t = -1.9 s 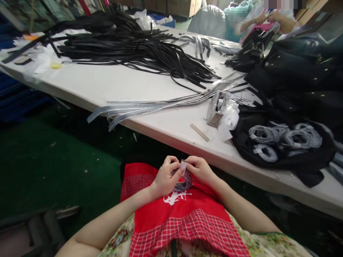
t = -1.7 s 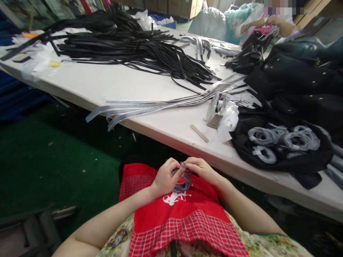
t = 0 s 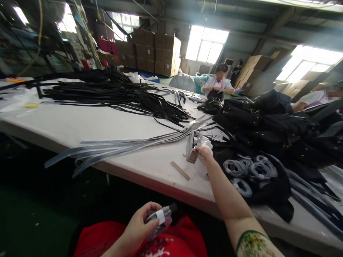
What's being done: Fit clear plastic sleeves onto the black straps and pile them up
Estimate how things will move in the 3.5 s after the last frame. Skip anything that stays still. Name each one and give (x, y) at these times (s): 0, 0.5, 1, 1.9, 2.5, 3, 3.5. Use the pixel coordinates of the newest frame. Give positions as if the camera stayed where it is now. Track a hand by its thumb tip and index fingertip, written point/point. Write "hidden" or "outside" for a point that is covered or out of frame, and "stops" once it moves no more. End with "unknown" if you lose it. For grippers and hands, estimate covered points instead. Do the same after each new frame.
black strap in clear plastic sleeve: (161, 218) (159, 205) (153, 196) (153, 199) (211, 170) (239, 156) (239, 156)
small white paper strip: (160, 216) (158, 205) (153, 197) (156, 201) hidden hidden hidden
left hand: (163, 218)/(162, 212) (161, 206)/(159, 199) (153, 204)/(153, 195) (155, 204)/(154, 195) (156, 199)/(158, 192) (123, 152)/(120, 150) (117, 163)/(114, 161)
right hand: (195, 145)/(196, 149) (186, 165)/(186, 167) (153, 202)/(156, 211) (151, 206)/(150, 205) unknown

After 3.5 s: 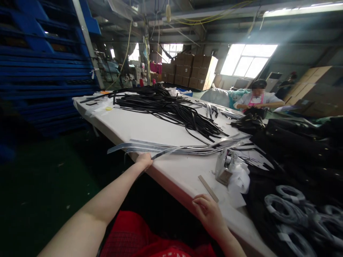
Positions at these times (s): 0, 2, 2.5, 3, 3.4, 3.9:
black strap in clear plastic sleeve: (170, 150) (180, 184) (182, 186) (187, 189) (207, 173) (176, 185)
right hand: (195, 203)/(192, 205) (192, 173)/(190, 175) unknown

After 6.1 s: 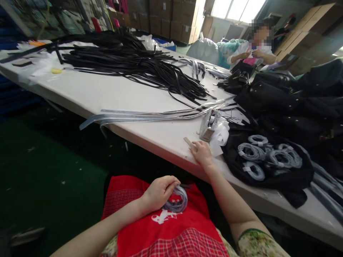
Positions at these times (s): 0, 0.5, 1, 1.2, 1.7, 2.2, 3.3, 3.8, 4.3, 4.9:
black strap in clear plastic sleeve: (175, 199) (174, 196) (172, 195) (175, 194) (174, 197) (178, 202) (174, 205) (178, 188) (177, 184) (172, 166)
small white paper strip: (190, 143) (189, 142) (198, 131) (193, 144) (179, 185) (183, 185) (174, 190) (180, 185) (178, 183) (172, 166)
left hand: (176, 183)/(180, 186) (176, 179)/(179, 183) (172, 180)/(173, 182) (177, 177)/(180, 182) (178, 180)/(183, 185) (184, 193)/(185, 194) (186, 196)/(181, 196) (185, 189)/(182, 185) (181, 183)/(178, 180) (175, 170)/(173, 164)
right hand: (191, 148)/(191, 146) (193, 144)/(193, 146) (202, 136)/(200, 137) (196, 155)/(193, 158) (179, 197)/(184, 201) (182, 180)/(185, 185) (184, 196)/(175, 189) (215, 134)/(212, 134) (210, 132)/(209, 134) (179, 166)/(181, 171)

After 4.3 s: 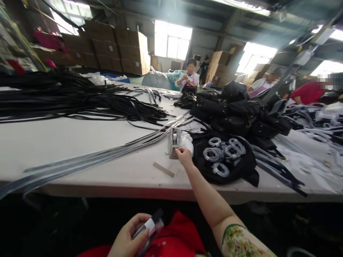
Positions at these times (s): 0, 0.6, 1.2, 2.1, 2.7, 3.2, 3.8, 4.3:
black strap in clear plastic sleeve: (149, 230) (138, 209) (133, 209) (205, 145) hidden hidden hidden hidden
black strap in clear plastic sleeve: hidden hidden hidden hidden hidden (121, 156) (135, 167) (133, 203)
small white paper strip: (150, 226) (139, 209) (135, 210) (205, 142) hidden hidden hidden hidden
left hand: (152, 226)/(152, 222) (143, 212)/(141, 205) (137, 208)/(135, 206) (145, 213)/(145, 199) (100, 174)/(98, 169) (86, 171)/(82, 170) (126, 191)/(123, 192) outside
right hand: (175, 150)/(175, 152) (144, 206)/(150, 209) (135, 218)/(140, 218) (195, 153)/(199, 153) (197, 176)/(196, 169) unknown

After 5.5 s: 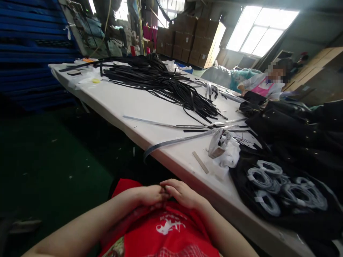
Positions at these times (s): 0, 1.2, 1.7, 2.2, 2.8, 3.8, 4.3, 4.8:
black strap in clear plastic sleeve: (163, 194) (178, 170) (187, 174) (162, 166) (169, 171) (166, 179) (180, 202) (176, 206)
black strap in clear plastic sleeve: (193, 137) (193, 137) (193, 137) (193, 137) (189, 139) (200, 154) (206, 120) (209, 127)
right hand: (170, 188)/(167, 187) (182, 174)/(181, 159) (192, 170)/(188, 165) unknown

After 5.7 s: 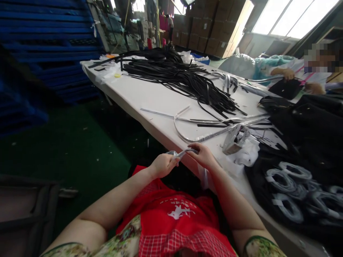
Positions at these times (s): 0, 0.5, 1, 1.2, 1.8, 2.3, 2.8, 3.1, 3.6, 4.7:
black strap in clear plastic sleeve: (181, 153) (166, 148) (178, 162) (183, 165) (188, 197) (188, 196) (189, 195) (189, 194) (186, 192) (191, 199)
small white paper strip: hidden hidden hidden hidden (210, 152) (209, 154) (209, 153) (210, 152) (211, 151) (197, 188)
left hand: (178, 156)/(176, 167) (171, 147)/(175, 148) (176, 145)/(182, 164) (176, 148)/(185, 160) (192, 185)/(194, 189) (193, 182)/(195, 187) (193, 181)/(194, 186) (193, 181)/(195, 186) (191, 177)/(192, 183) (197, 191)/(195, 193)

